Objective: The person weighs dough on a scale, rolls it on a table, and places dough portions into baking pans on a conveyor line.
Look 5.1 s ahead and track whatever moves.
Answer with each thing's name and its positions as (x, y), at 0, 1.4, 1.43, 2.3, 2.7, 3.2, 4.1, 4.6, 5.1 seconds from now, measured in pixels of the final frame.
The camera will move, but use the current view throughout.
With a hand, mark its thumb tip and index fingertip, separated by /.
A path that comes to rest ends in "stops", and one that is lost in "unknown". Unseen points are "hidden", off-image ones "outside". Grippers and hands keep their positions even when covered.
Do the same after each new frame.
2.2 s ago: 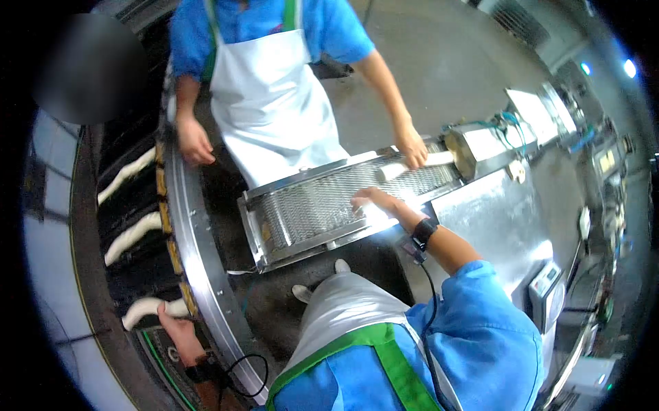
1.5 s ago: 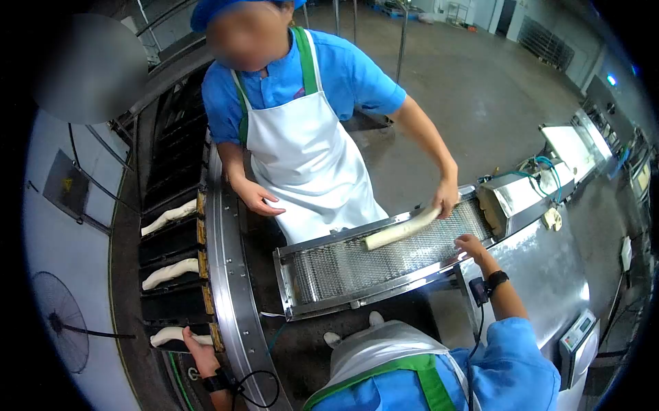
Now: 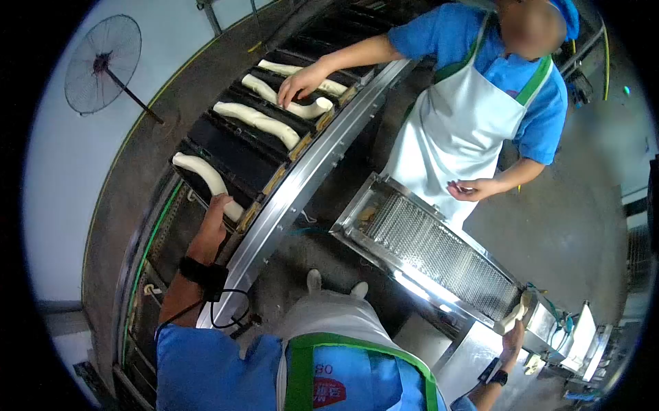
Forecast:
white dough log: (210, 180) (176, 245) (176, 245) (176, 245) (176, 245) hidden hidden hidden hidden
white dough log: (515, 314) (192, 212) (193, 213) (186, 199) (186, 199) hidden hidden hidden hidden
white dough log: hidden hidden hidden hidden (544, 204) (544, 204) (528, 185) (507, 158) (522, 112)
left hand: (233, 203)/(231, 194) (176, 204)/(178, 197) (177, 205)/(180, 198) (258, 166)/(270, 158) (270, 168)/(277, 171) (392, 109)/(394, 109) (438, 131)/(436, 131) (430, 136)/(427, 136) (493, 94)/(497, 85)
right hand: (515, 323)/(512, 316) (301, 225)/(297, 215) (309, 223)/(304, 213) (389, 141)/(382, 142) (438, 139)/(430, 139) (504, 201)/(503, 201) (536, 210)/(535, 204) (515, 188)/(517, 182) (510, 135)/(506, 132)

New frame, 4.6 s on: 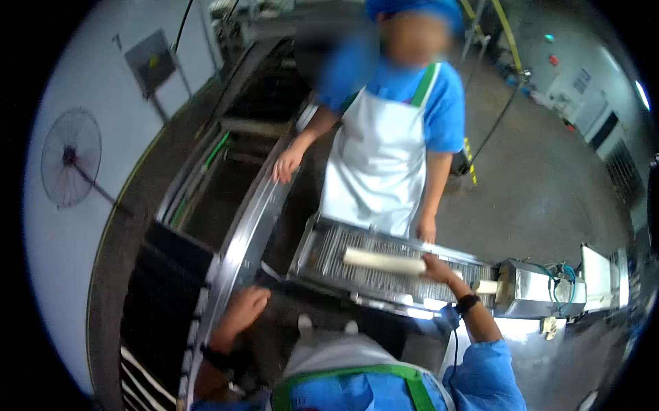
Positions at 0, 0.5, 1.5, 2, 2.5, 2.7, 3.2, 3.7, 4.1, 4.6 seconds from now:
white dough log: (387, 262) (356, 248) (428, 274) (195, 186) (192, 239) (196, 239) (199, 240) (190, 236) (198, 240) (187, 246)
white dough log: hidden hidden hidden hidden hidden hidden (449, 282) (456, 282) (444, 281) (308, 194)
left hand: (265, 300)/(268, 295) (297, 253)/(310, 223) (492, 183)/(494, 140) (206, 239)/(199, 232) (216, 250)/(207, 251) (223, 255)/(208, 255) (227, 255)/(214, 244) (214, 246)/(202, 242) (227, 254)/(215, 246) (225, 264)/(208, 251)
right hand: (418, 275)/(420, 264) (366, 257)/(367, 246) (431, 282)/(438, 274) (235, 181)/(242, 173) (233, 217)/(232, 196) (315, 197)/(324, 172) (456, 182)/(468, 163) (474, 284)/(478, 272) (470, 290)/(470, 278) (295, 196)/(298, 190)

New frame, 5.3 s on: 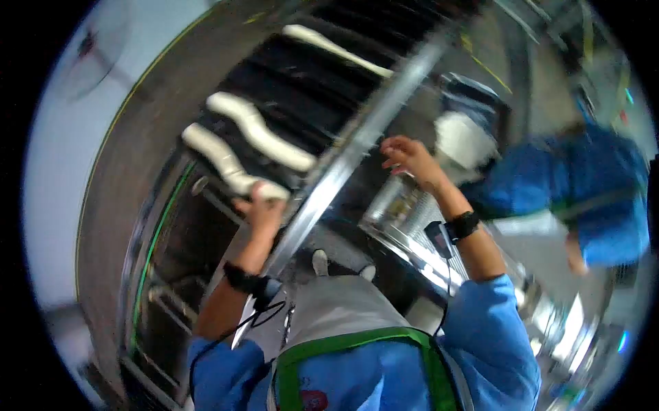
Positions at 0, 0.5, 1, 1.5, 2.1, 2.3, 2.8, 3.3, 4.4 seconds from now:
white dough log: (229, 164) (212, 133) (208, 137) (225, 155) (238, 157) (234, 160) (225, 130) (206, 160) (206, 160)
white dough log: hidden (512, 294) (493, 283) (522, 233) (313, 88) stops
white dough log: hidden hidden hidden hidden hidden hidden (528, 274) (525, 268) (332, 102)
left hand: (280, 201)/(257, 182) (283, 174)/(270, 162) (288, 178)/(280, 167) (281, 185)/(262, 170) (289, 179)/(270, 163) (283, 184)/(265, 168) (306, 187)/(300, 161) (341, 158)/(320, 138) (290, 193)/(274, 167)
right hand: (389, 152)/(384, 147) (494, 292)/(498, 289) (516, 295)/(520, 292) (531, 235)/(528, 226) (362, 59)/(358, 61) (396, 93)/(389, 96) (494, 248)/(493, 248) (504, 266)/(509, 253) (411, 144)/(413, 114)

